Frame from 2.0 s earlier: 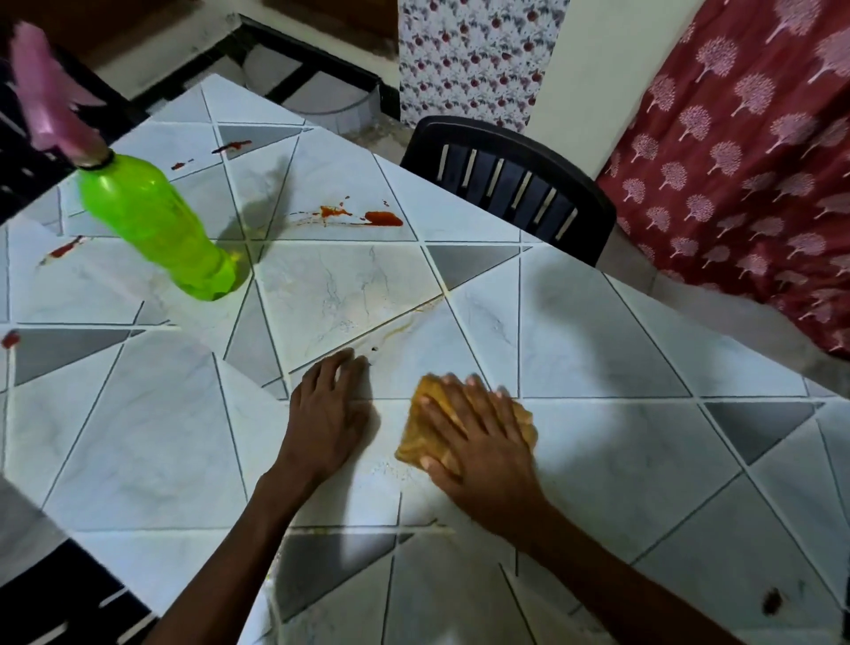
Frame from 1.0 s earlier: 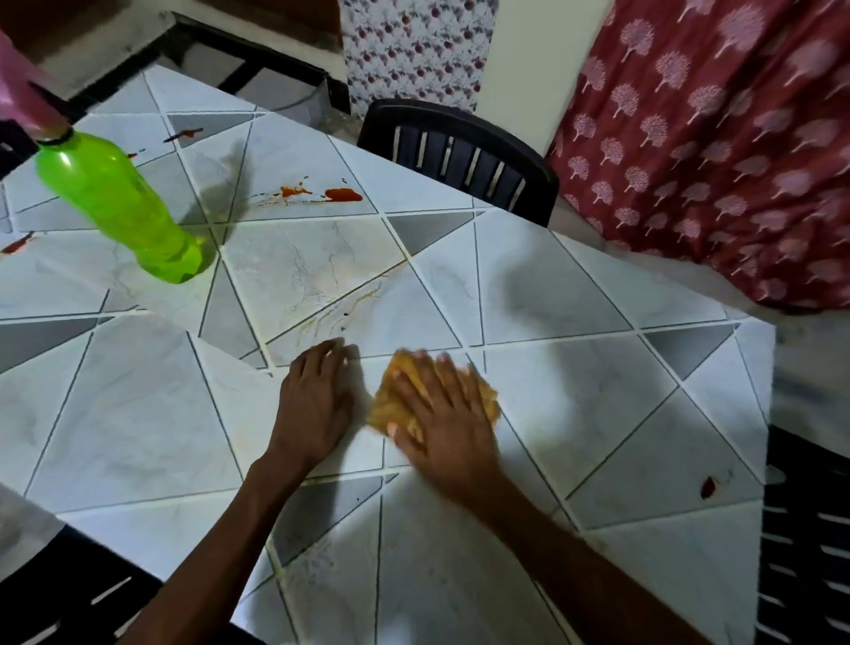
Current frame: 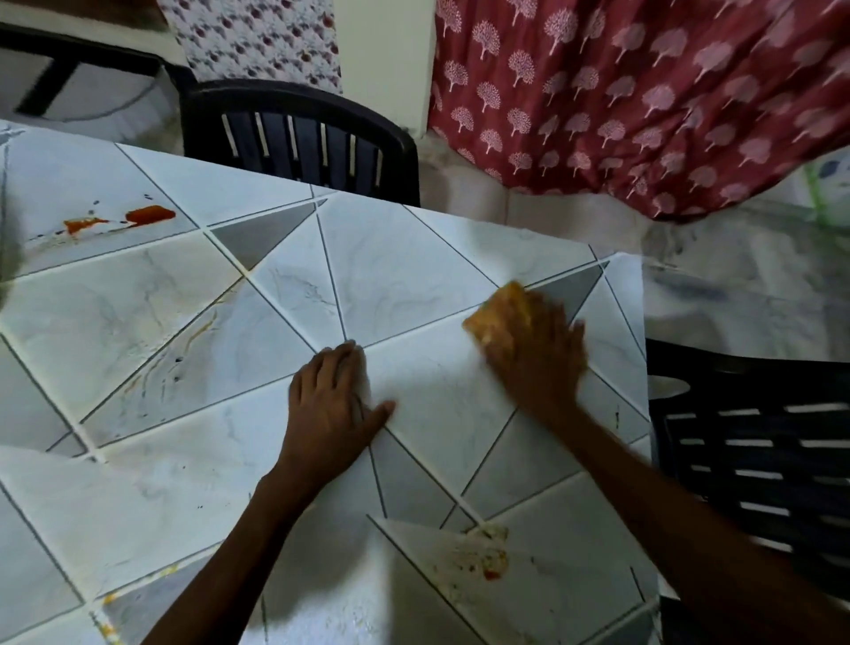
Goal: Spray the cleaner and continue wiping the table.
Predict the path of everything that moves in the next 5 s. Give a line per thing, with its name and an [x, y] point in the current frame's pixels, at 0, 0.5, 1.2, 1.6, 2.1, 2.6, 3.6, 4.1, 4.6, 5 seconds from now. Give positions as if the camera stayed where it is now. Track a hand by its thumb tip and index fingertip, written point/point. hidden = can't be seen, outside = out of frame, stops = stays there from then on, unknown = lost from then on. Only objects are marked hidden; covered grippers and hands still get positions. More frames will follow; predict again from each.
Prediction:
orange-yellow cleaning cloth: [515, 326] [533, 430] [628, 380] [637, 372] [623, 257] [631, 451] outside [615, 459] outside [488, 627]
left hand: [391, 399]/[356, 355] [441, 402]/[398, 345] [531, 408]/[509, 346] [534, 406]/[507, 348] [522, 411]/[503, 347] [532, 411]/[500, 357] [501, 511]/[475, 450] [490, 503]/[470, 446] [488, 540]/[464, 472] [390, 599]/[393, 522]
right hand: [488, 338]/[514, 297] [505, 454]/[530, 395] [602, 393]/[643, 361] [608, 377]/[656, 361] [607, 249]/[641, 243] [610, 470]/[638, 423] outside [589, 468]/[621, 438] outside/[630, 622] outside/[465, 592]

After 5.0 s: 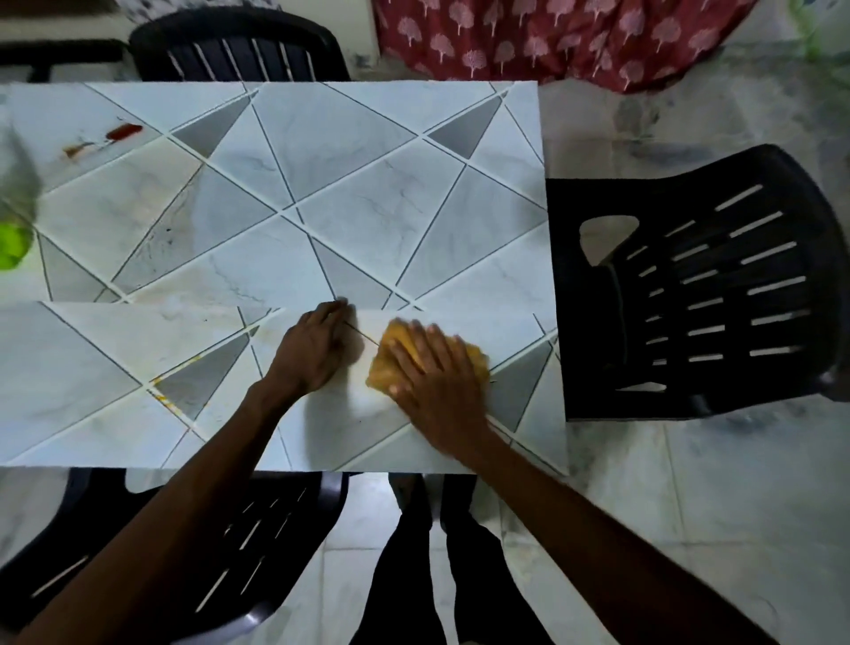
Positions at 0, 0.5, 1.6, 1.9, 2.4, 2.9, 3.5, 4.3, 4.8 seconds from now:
orange-yellow cleaning cloth: [420, 360] [432, 347] [399, 296] [423, 383] [333, 392] [252, 384] [231, 347] [252, 286] [274, 395]
left hand: [340, 344]/[344, 310] [347, 362]/[346, 330] [304, 363]/[306, 329] [262, 336]/[257, 315] [216, 330]/[212, 304] [165, 330]/[163, 308] [141, 325]/[150, 309] [94, 357]/[100, 342] [98, 389]/[96, 372]
right hand: [398, 385]/[399, 341] [411, 370]/[415, 326] [373, 313]/[388, 274] [403, 405]/[407, 362] [313, 423]/[308, 374] [234, 418]/[225, 371] [219, 380]/[202, 339] [236, 309]/[241, 263] [262, 429]/[254, 384]

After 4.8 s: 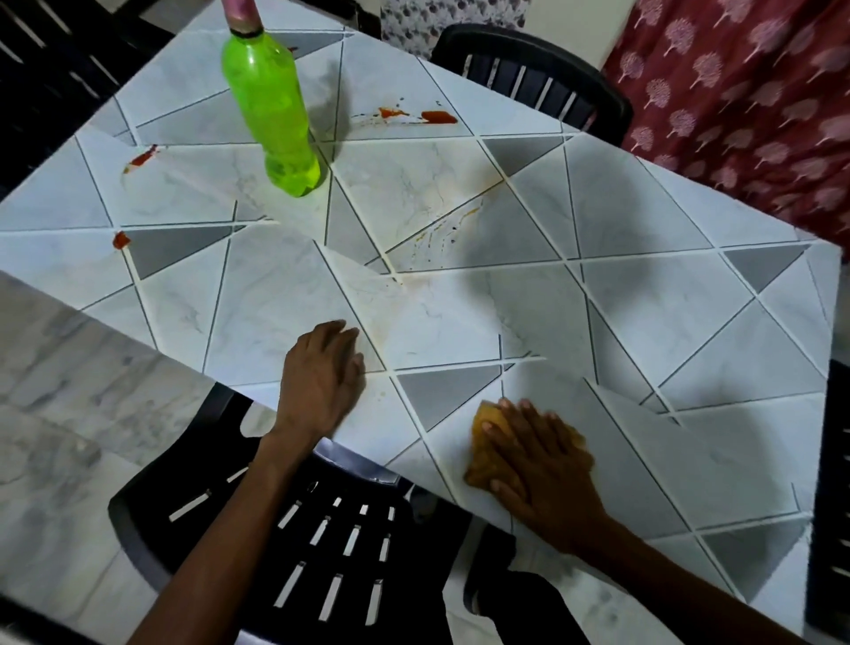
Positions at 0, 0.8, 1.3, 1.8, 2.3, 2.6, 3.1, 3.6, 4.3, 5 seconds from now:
orange-yellow cleaning cloth: [518, 447] [512, 460] [593, 523] [649, 549] [782, 614] [689, 543] [755, 626] [627, 556] [441, 459] [428, 447]
left hand: [354, 359]/[350, 338] [354, 359]/[353, 338] [409, 414]/[399, 374] [503, 448]/[496, 405] [633, 514]/[620, 471] [609, 506]/[610, 465] [608, 507]/[603, 468] [489, 480]/[489, 435] [334, 417]/[331, 378] [290, 373]/[304, 353]
right hand: [496, 476]/[494, 422] [477, 488]/[484, 432] [572, 559]/[575, 495] [613, 567]/[625, 512] [765, 635]/[798, 601] [652, 559]/[672, 505] outside/[732, 585] [603, 594]/[606, 531] [408, 487]/[423, 434] [395, 462]/[419, 417]

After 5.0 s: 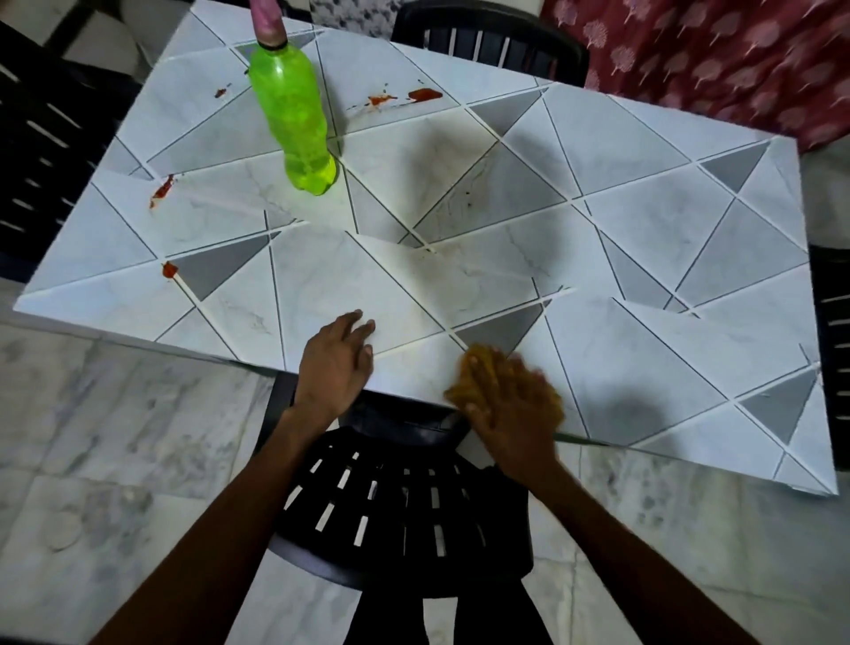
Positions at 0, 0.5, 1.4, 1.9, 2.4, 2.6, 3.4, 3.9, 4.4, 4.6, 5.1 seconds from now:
orange-yellow cleaning cloth: [498, 384] [455, 382] [553, 324] [467, 278] [505, 227] [531, 140] [517, 103] [532, 132] [525, 227] [451, 287] [437, 360]
left hand: [365, 349]/[367, 331] [366, 352]/[369, 331] [390, 325]/[382, 306] [403, 255]/[391, 238] [431, 192]/[420, 179] [444, 181]/[425, 180] [432, 196]/[424, 174] [425, 227]/[416, 209] [381, 291]/[361, 276] [360, 331]/[346, 305] [357, 346]/[345, 308]
right hand: [473, 404]/[482, 362] [434, 404]/[435, 362] [526, 327]/[556, 296] [451, 305]/[445, 269] [493, 249]/[487, 214] [520, 152]/[524, 131] [502, 107]/[512, 88] [511, 137]/[520, 120] [511, 243]/[524, 208] [436, 304]/[441, 267] [418, 374]/[426, 336]

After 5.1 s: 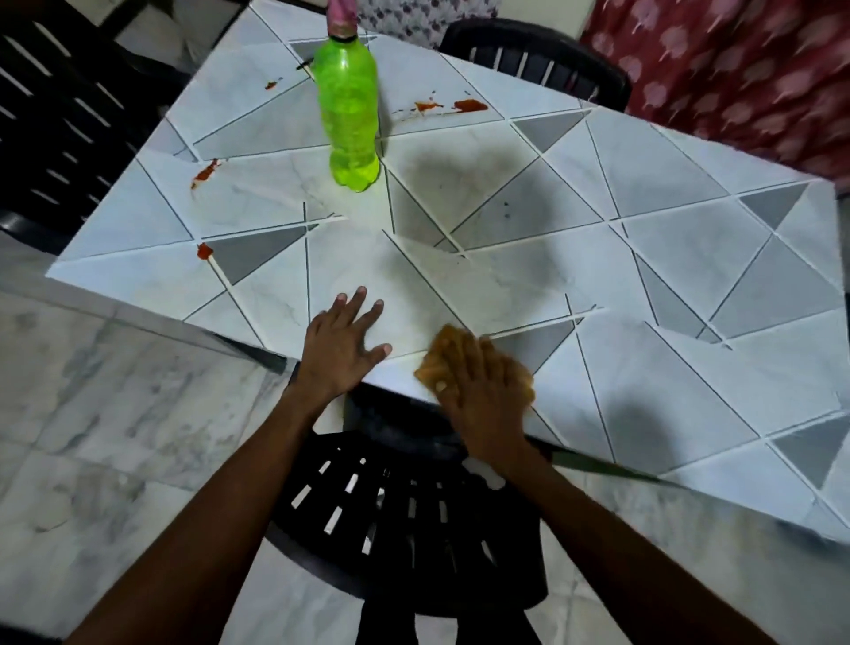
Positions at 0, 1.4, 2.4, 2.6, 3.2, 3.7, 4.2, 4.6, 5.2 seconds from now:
orange-yellow cleaning cloth: [467, 368] [531, 400] [375, 358] [445, 385] [560, 379] [583, 381] stops
green spray bottle with pink nozzle: [348, 98] [348, 98] [348, 98] [348, 98] [348, 98] [348, 98] [348, 98] [338, 83] [315, 72]
left hand: [389, 346]/[377, 307] [433, 356]/[425, 334] [327, 286]/[323, 258] [408, 345]/[439, 304] [581, 351]/[588, 327] [462, 279]/[470, 279] [255, 157]/[261, 151] [243, 141]/[247, 109] [255, 154]/[268, 92]
right hand: [447, 380]/[458, 343] [556, 376]/[528, 370] [359, 369]/[355, 358] [454, 404]/[454, 400] [598, 416]/[610, 395] [548, 339]/[548, 332] [314, 103]/[372, 99] [320, 7]/[328, 7] outside

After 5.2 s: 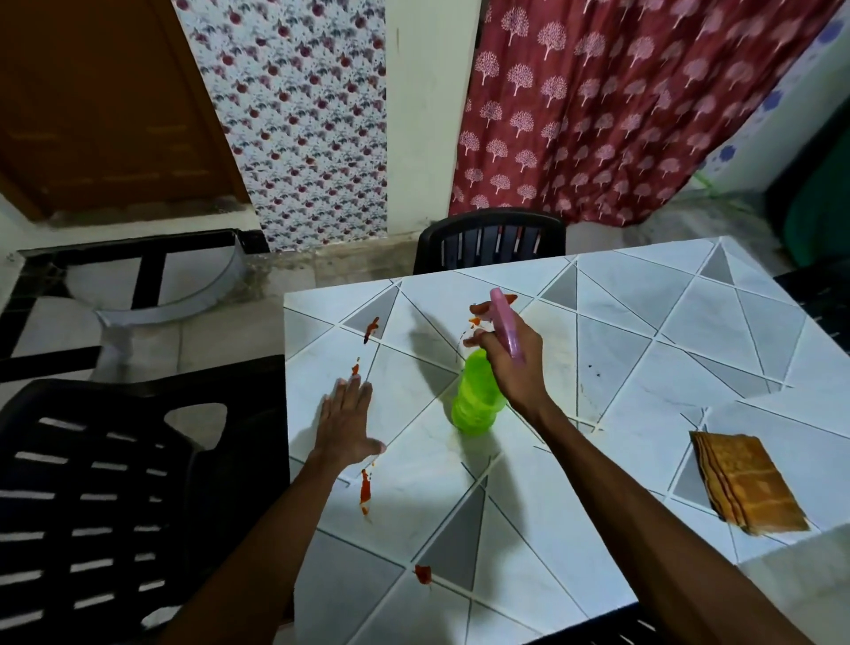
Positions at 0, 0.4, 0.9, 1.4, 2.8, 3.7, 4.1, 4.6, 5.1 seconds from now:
green spray bottle with pink nozzle: [482, 379] [530, 424] [558, 427] [550, 407] [490, 506] [604, 584] [538, 628] outside outside
left hand: [387, 443]/[365, 381] [430, 423]/[418, 367] [437, 415]/[419, 367] [445, 394]/[428, 357] [364, 454]/[320, 412] [472, 466]/[444, 416] [395, 510]/[349, 464] [352, 617]/[298, 554] outside/[321, 575]
right hand: [485, 332]/[485, 293] [540, 338]/[535, 342] [567, 338]/[566, 334] [556, 328]/[555, 313] [450, 411]/[433, 401] [608, 484]/[590, 448] [494, 511]/[487, 536] outside outside/[515, 617]

